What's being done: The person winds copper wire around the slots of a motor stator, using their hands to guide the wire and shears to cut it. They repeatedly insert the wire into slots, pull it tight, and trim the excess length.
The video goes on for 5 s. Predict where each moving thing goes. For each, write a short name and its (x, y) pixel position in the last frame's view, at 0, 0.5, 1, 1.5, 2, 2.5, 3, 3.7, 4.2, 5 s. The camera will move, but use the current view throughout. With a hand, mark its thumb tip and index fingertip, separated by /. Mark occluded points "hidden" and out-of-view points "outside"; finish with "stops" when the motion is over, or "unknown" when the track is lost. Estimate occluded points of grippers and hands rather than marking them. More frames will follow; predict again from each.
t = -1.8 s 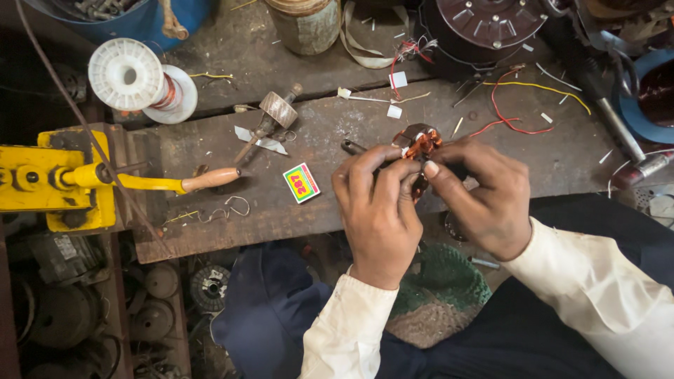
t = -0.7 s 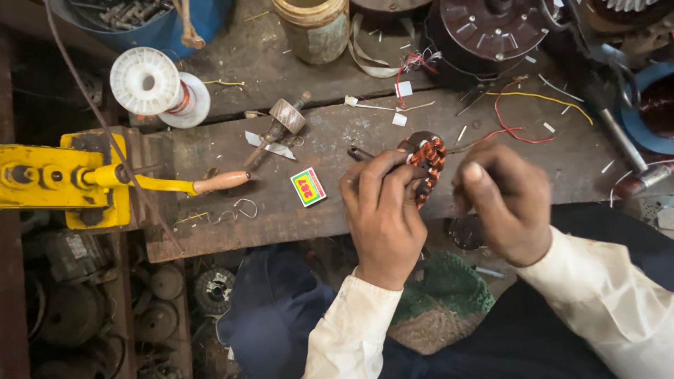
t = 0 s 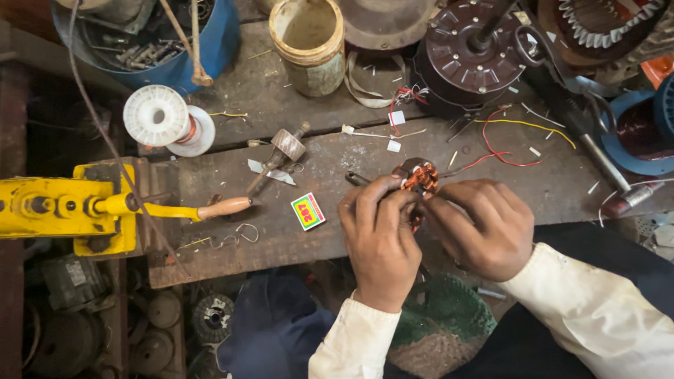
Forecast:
copper-wound motor stator: (415, 189) (414, 189) (413, 187) (406, 188) (408, 194) (408, 211) stops
large steel shears: (558, 65) (558, 65) (558, 65) (558, 65) (558, 65) (558, 65) (558, 65) (557, 82) (543, 81) (593, 99)
thin dark piece of wire sleeving: (459, 130) (459, 130) (459, 130) (461, 128) (462, 126) (463, 125) (484, 233) (476, 230) (484, 228) (496, 234)
left hand: (404, 209)/(408, 194) (405, 205)/(407, 197) (406, 204)/(407, 196) (413, 207)/(414, 198) (430, 218)/(423, 215) (367, 229)/(362, 214) (479, 253)/(461, 230) (495, 239)/(469, 206) (473, 229)/(489, 219) (512, 238)/(516, 230)
right hand: (433, 213)/(433, 198) (428, 207)/(430, 193) (426, 213)/(429, 201) (522, 156)/(532, 162) (506, 174)/(507, 158) (461, 145)/(464, 131) (506, 220)/(489, 221) (560, 143)/(582, 93) (562, 133)/(590, 92) (648, 119)/(632, 112)

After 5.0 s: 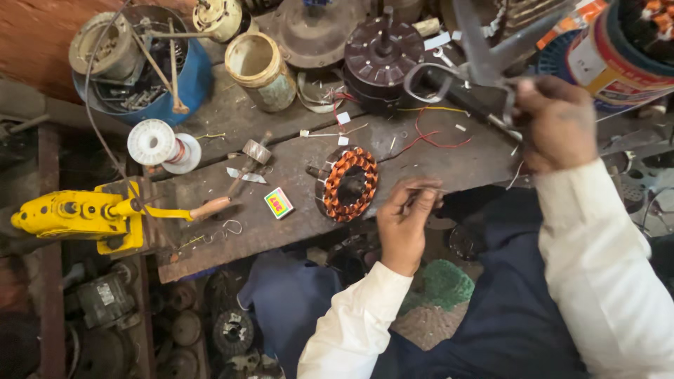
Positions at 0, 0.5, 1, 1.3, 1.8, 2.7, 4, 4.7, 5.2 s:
large steel shears: (487, 76) (564, 178) (434, 188) (433, 188) (477, 230) (472, 239) (464, 243) (477, 158) (468, 137)
thin dark piece of wire sleeving: (423, 192) hidden hidden hidden (411, 177) (403, 181) (427, 162) (418, 182) (411, 197)
left hand: (431, 190)/(436, 185) (486, 229)/(478, 222) (441, 194)/(455, 195) (437, 188)/(450, 188) (425, 185)/(423, 177) (420, 186)/(393, 166) (427, 170)/(427, 157) (445, 197)/(439, 188) (403, 208)/(393, 196)
right hand: (524, 83)/(514, 80) (578, 164)/(569, 159) (476, 207)/(476, 196) (454, 231)/(466, 196) (478, 254)/(465, 209) (459, 276)/(448, 229) (457, 278)/(447, 234) (492, 176)/(483, 138) (424, 192)/(421, 165)

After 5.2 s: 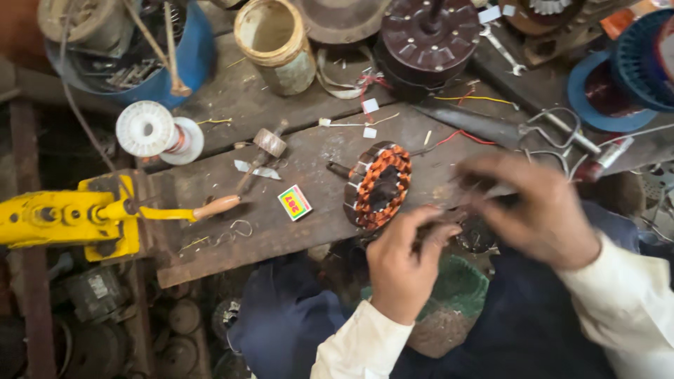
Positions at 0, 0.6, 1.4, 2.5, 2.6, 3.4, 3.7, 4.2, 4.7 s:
copper-wound motor stator: (377, 185) (382, 166) (378, 162) stops
thin dark piece of wire sleeving: (459, 214) (424, 182) (416, 182) (417, 181) (414, 180) (398, 179) (394, 178) (392, 175) (389, 169)
left hand: (448, 225)/(438, 211) (385, 193)/(375, 158) (382, 179)/(380, 165) (382, 178)/(379, 166) (381, 178)/(378, 165) (377, 178)/(377, 149) (378, 177)/(375, 153) (377, 176)/(374, 161) (373, 177)/(369, 169)
right hand: (469, 203)/(467, 170) (435, 186)/(436, 172) (430, 186)/(431, 172) (430, 184)/(430, 173) (430, 183)/(430, 171) (404, 185)/(405, 170) (406, 184)/(404, 170) (403, 180)/(402, 164) (398, 175)/(401, 161)

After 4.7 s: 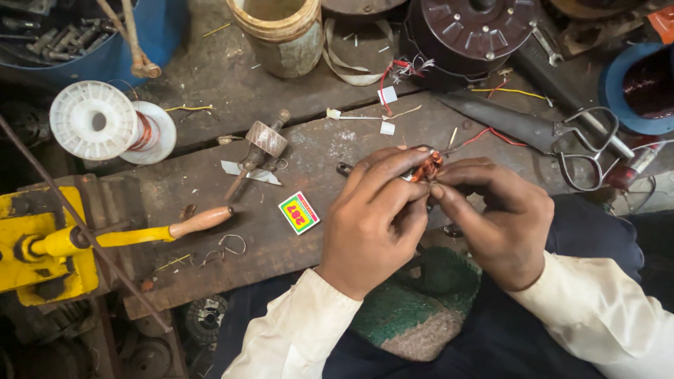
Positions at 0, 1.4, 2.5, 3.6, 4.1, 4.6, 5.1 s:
copper-wound motor stator: (416, 181) (445, 197) (444, 198) (443, 199) (443, 200) (454, 204) (446, 209)
left hand: (418, 199)/(418, 191) (428, 197)/(418, 160) (424, 203)/(412, 171) (440, 194)/(433, 179) (437, 196)/(431, 180) (435, 201)/(428, 187) (420, 208)/(415, 196)
right hand: (439, 192)/(446, 176) (446, 202)/(458, 188) (448, 197)/(454, 180) (454, 184)/(450, 168) (451, 184)/(450, 165) (577, 136)/(578, 93) (557, 161)/(554, 129)

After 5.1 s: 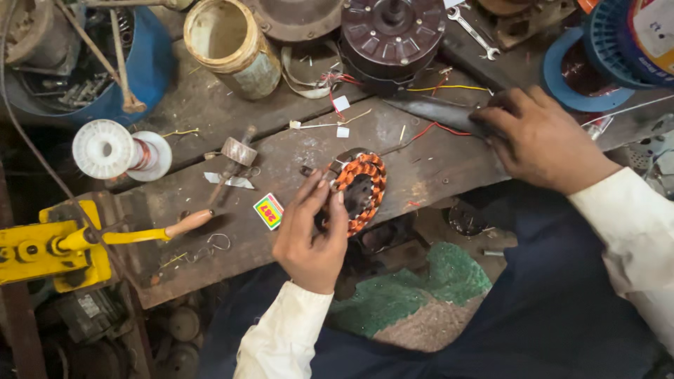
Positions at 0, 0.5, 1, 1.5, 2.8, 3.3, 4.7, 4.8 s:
large steel shears: (487, 124) (508, 142) (525, 256) (544, 262) (515, 228) (499, 233) (471, 243) (472, 242)
right hand: (490, 142)/(479, 115) (509, 172)/(505, 116) (549, 303)/(537, 189) (515, 222)/(479, 183) (491, 240)/(504, 216) (463, 234)/(468, 214) (440, 232)/(436, 215) (447, 225)/(443, 215)

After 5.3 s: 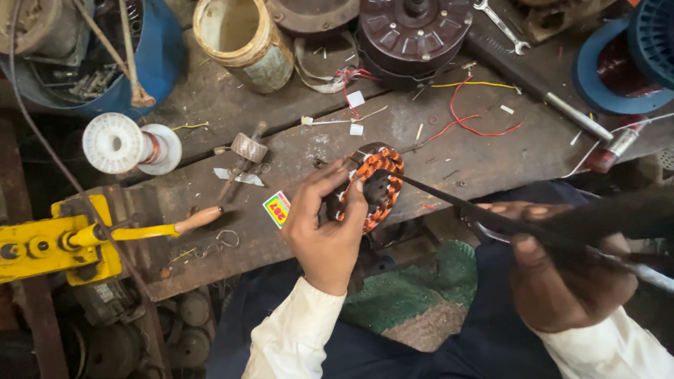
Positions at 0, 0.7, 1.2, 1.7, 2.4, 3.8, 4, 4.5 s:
copper-wound motor stator: (370, 187) (368, 185) (367, 184) (369, 185) (372, 187) (374, 204) stops
large steel shears: (553, 237) (523, 243) (509, 245) (488, 254) (498, 256) (653, 192) (672, 160) (589, 63)
left hand: (355, 186)/(340, 173) (354, 185)/(339, 173) (352, 185)/(341, 178) (351, 186)/(341, 183) (355, 181)/(340, 183) (316, 200)/(324, 199) (329, 198)/(338, 199) (330, 179)/(332, 183)
right hand: (519, 240)/(536, 220) (494, 243)/(500, 218) (474, 243)/(489, 222) (454, 239)/(465, 221) (458, 245)/(461, 219) (619, 185)/(651, 148) (631, 143)/(653, 111) (568, 62)/(605, 24)

